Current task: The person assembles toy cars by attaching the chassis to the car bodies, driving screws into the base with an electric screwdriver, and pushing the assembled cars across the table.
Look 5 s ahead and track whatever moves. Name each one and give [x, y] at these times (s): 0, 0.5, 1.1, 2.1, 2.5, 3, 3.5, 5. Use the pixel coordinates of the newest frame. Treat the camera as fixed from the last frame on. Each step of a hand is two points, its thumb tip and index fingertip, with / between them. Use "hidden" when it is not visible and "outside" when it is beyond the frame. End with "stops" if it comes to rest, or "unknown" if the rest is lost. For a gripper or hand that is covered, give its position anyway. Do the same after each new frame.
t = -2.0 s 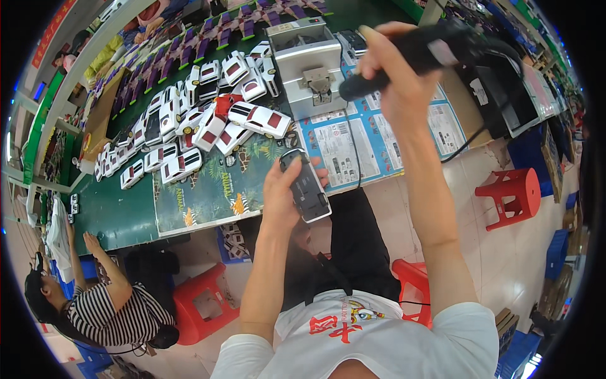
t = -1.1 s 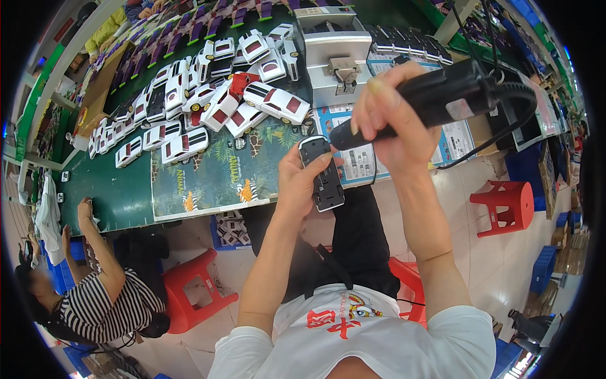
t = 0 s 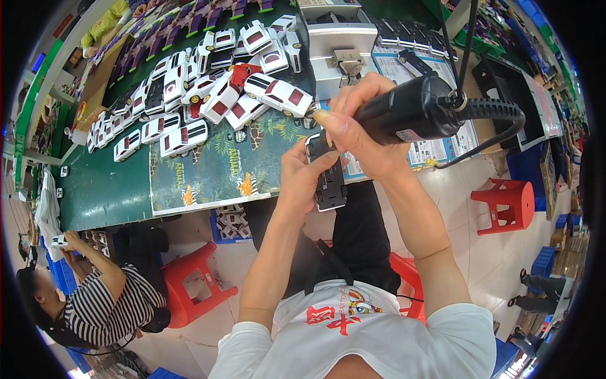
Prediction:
black electric screwdriver: [398, 115] [418, 34] [373, 18] [378, 158] [381, 165] [402, 160] [452, 124] [471, 130]
white toy car with black chassis: [327, 172] [302, 169] [302, 166] [280, 167] [278, 168] [256, 183] [124, 190] [72, 202]
left hand: [336, 153]/[333, 142] [304, 160]/[296, 134] [300, 161]/[292, 133] [298, 164]/[292, 134] [297, 163]/[292, 133] [278, 155]/[291, 129] [134, 196]/[137, 176] [372, 43]/[366, 34]
right hand: [320, 121]/[338, 117] [386, 5]/[394, 16] [339, 8]/[351, 24] [309, 182]/[336, 167] [307, 195]/[335, 174] [378, 177]/[376, 154] [448, 105]/[447, 106] [449, 117]/[454, 116]

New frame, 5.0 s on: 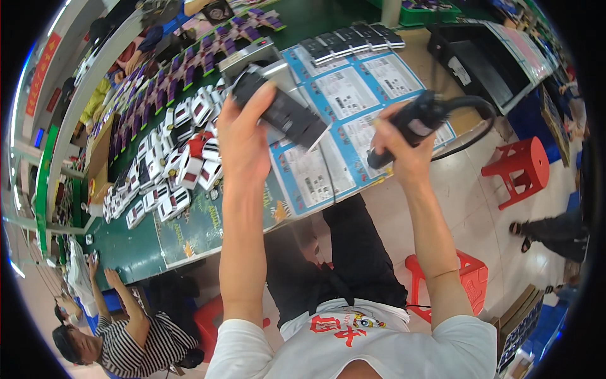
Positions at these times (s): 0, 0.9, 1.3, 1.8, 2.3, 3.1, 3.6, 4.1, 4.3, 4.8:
black electric screwdriver: [409, 128] [265, 74] [280, 157] [273, 162] [281, 170] [274, 67] [269, 186] [269, 200] [268, 201] [262, 211]
white toy car with black chassis: [281, 110] [266, 211] [267, 215] [265, 217] [261, 218] [242, 208] [231, 208] [229, 210] [226, 211] [219, 214]
left hand: [270, 88]/[269, 78] [271, 192]/[274, 184] [276, 193]/[277, 183] [279, 196]/[280, 184] [279, 196]/[279, 184] [262, 206]/[251, 179] [260, 199]/[246, 179] [261, 198]/[251, 178] [259, 196]/[252, 177] [253, 194]/[249, 176]
right hand: [375, 125]/[385, 120] [233, 87]/[248, 85] [249, 148]/[258, 139] [227, 181]/[243, 174] [229, 191]/[242, 178] [233, 65]/[248, 75] [252, 177]/[259, 168] [237, 216]/[253, 203] [238, 223]/[251, 208] [233, 227]/[249, 209]

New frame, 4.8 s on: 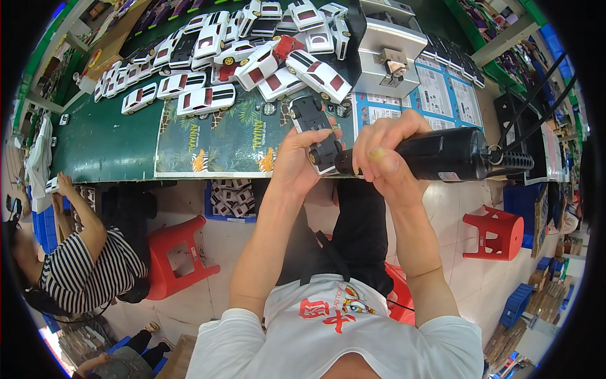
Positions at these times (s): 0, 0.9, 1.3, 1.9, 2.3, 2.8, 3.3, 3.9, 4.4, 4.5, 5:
black electric screwdriver: [424, 156] [470, 135] [490, 146] [491, 147] [486, 146] [506, 95] [442, 33] [446, 124] [434, 131] [438, 135] [452, 140]
white toy car with black chassis: [317, 134] [92, 150] [100, 93] hidden hidden hidden hidden hidden hidden hidden hidden
white toy car with black chassis: [429, 45] [429, 45] [429, 45] [407, 47] [442, 44] [330, 147] [327, 160] [337, 166] stops
left hand: [324, 132]/[321, 111] [122, 145]/[127, 124] [402, 25]/[406, 9] [412, 46]/[396, 28] [443, 41]/[440, 32] [327, 121]/[331, 116] [335, 138]/[335, 135] [353, 153]/[352, 140] [356, 158]/[355, 146] stops
right hand: [375, 157]/[387, 146] [471, 121]/[471, 120] [469, 128]/[473, 132] [465, 133]/[471, 131] [466, 129]/[471, 131] [490, 61]/[488, 65] [409, 16]/[414, 31] [416, 104]/[421, 102] [377, 126]/[399, 122] [377, 126]/[399, 125] [412, 125]/[423, 122]

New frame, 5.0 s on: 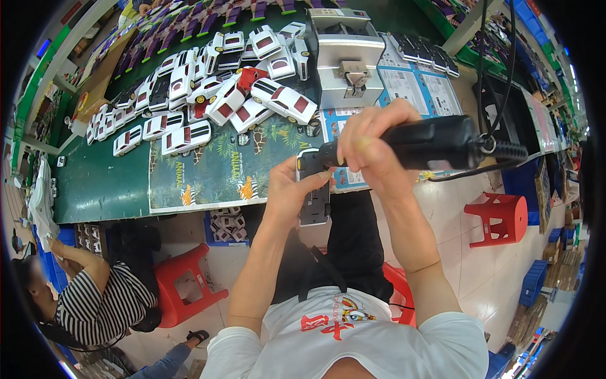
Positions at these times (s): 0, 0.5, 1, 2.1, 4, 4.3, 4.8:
black electric screwdriver: [407, 146] [410, 49] [416, 127] [372, 166] [466, 138] [469, 134] [465, 140]
white toy car with black chassis: [313, 187] [289, 169] [285, 164] [285, 164] hidden hidden hidden
left hand: [326, 173]/[325, 162] [294, 170]/[288, 144] [297, 166]/[284, 140] [293, 160]/[286, 140] [403, 46]/[386, 33] [400, 48]/[379, 34] [408, 46]/[403, 42]
right hand: [359, 140]/[375, 133] [378, 28]/[382, 35] [409, 109]/[404, 108] [302, 187]/[330, 174] [437, 127]/[445, 124] [441, 122]/[448, 121] [437, 126]/[446, 124]

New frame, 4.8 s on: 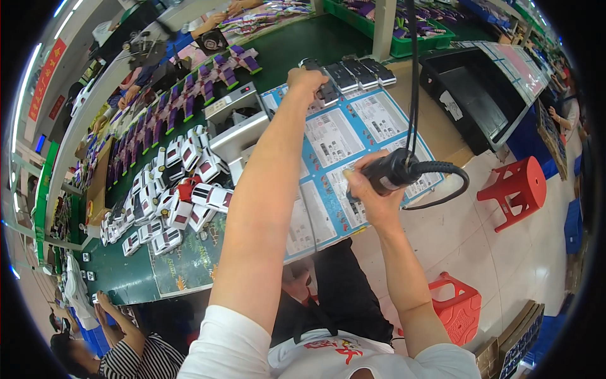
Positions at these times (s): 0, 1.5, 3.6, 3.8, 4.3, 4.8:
black electric screwdriver: [386, 173] [242, 157] [229, 128] [259, 199] [249, 265] [246, 263]
white toy car with black chassis: [322, 82] [206, 282] [198, 276] [196, 277] stops
left hand: [325, 76]/[319, 74] [260, 239]/[264, 230] [252, 247]/[243, 225] stops
right hand: [342, 177]/[357, 167] [209, 148]/[224, 152] [203, 138]/[219, 140] [228, 189]/[242, 187] [220, 272]/[233, 260] [218, 274]/[231, 260]

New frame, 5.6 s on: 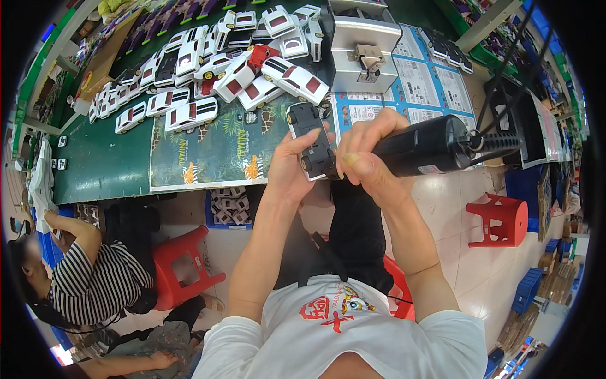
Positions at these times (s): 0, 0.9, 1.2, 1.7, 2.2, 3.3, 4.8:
black electric screwdriver: [412, 150] [455, 119] [472, 128] [479, 131] [477, 129] [413, 17] [414, 115]
white toy car with black chassis: [312, 140] [98, 161] [60, 147] hidden hidden hidden hidden
white toy car with black chassis: [437, 45] [437, 45] [437, 45] [437, 45] [428, 39] [324, 148] [329, 156]
left hand: [310, 130]/[315, 120] [120, 175]/[118, 149] [196, 92]/[197, 69] [432, 31]/[418, 26] [428, 39]/[417, 34] [323, 132]/[324, 129] [340, 144]/[337, 134]
right hand: [347, 159]/[366, 148] [447, 103]/[448, 103] [461, 110]/[466, 105] [452, 116]/[461, 114] [453, 115]/[460, 115] [375, 6]/[381, 13] [350, 103]/[369, 98]

